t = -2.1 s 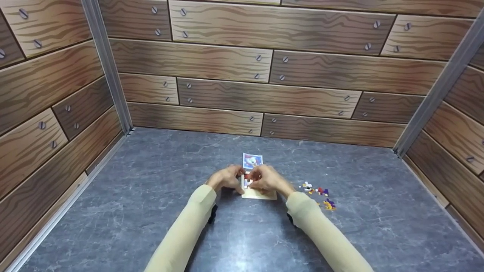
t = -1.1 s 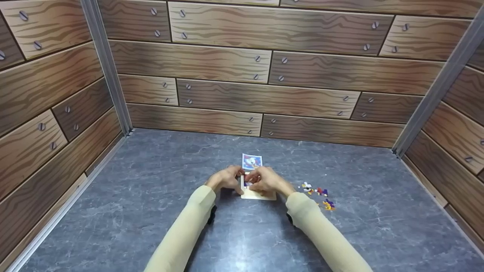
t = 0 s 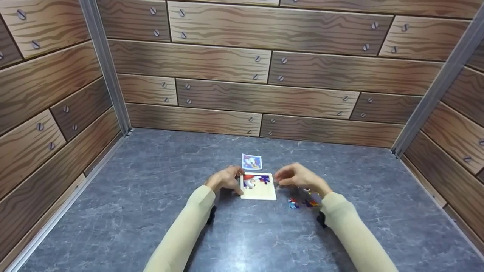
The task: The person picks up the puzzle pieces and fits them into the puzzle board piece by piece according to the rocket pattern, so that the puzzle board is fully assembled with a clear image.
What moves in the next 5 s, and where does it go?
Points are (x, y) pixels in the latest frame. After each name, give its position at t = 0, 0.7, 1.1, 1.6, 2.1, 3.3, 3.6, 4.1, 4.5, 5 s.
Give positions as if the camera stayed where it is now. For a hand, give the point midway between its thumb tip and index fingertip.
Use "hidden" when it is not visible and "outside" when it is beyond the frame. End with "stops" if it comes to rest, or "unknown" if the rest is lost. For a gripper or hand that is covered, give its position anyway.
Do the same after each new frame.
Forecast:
white, black and yellow puzzle piece: (306, 187) (306, 187) (306, 186) (306, 187) (305, 185) (287, 182) (283, 180) (274, 182) (267, 184) (260, 184)
right hand: (283, 183) (307, 187) (307, 190) (309, 192) (309, 190) (290, 184) (288, 183) (279, 182) (274, 183) (266, 183)

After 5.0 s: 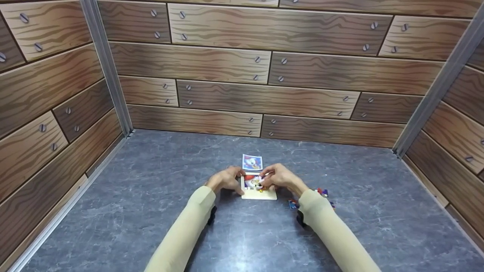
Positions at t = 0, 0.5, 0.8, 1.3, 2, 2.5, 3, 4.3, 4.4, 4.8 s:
right hand: (267, 184) (266, 185) (266, 186) (266, 185) (264, 188) (264, 188) (264, 187) (290, 186) (292, 185) (303, 185)

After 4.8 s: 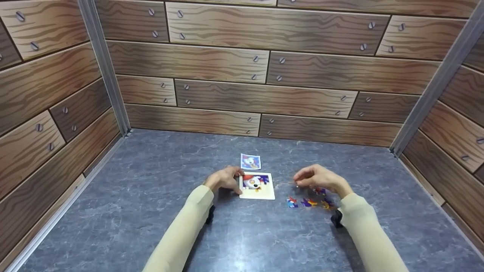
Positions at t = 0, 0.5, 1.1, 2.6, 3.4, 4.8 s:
red and purple puzzle piece: (321, 191) (321, 191) (321, 190) (307, 185) (282, 183) (266, 183)
right hand: (301, 184) (315, 190) (323, 193) (312, 185) (290, 185) (273, 186)

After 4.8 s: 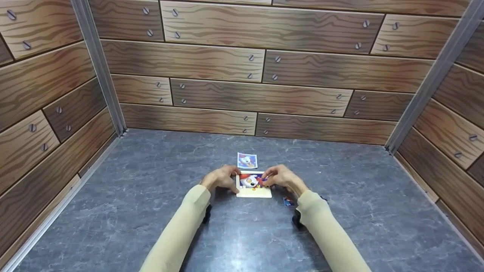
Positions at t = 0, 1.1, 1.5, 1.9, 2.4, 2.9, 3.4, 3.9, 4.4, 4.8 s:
right hand: (270, 184) (268, 186) (269, 186) (270, 184) (271, 186) (270, 186) (271, 186) (271, 184) (281, 188) (290, 196)

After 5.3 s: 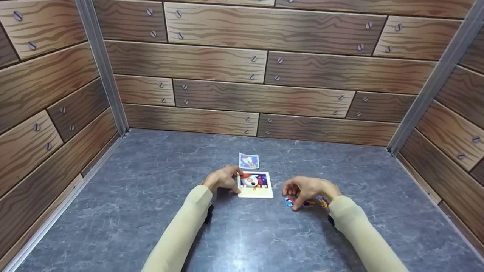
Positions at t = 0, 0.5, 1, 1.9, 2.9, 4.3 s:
light blue and red puzzle piece: (290, 202) (289, 202) (288, 202) (289, 201) (287, 190) (256, 189)
right hand: (294, 205) (295, 206) (293, 206) (294, 204) (292, 195) (261, 188)

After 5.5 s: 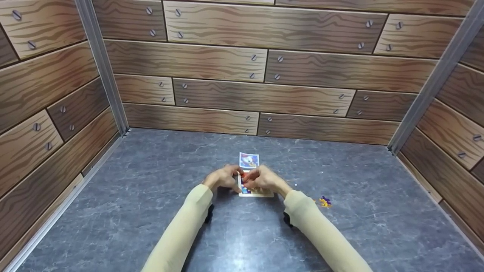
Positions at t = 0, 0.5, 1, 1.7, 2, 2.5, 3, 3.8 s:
right hand: (252, 187) (254, 189) (255, 190) (267, 187) (273, 192) (289, 198) (304, 197) (312, 204)

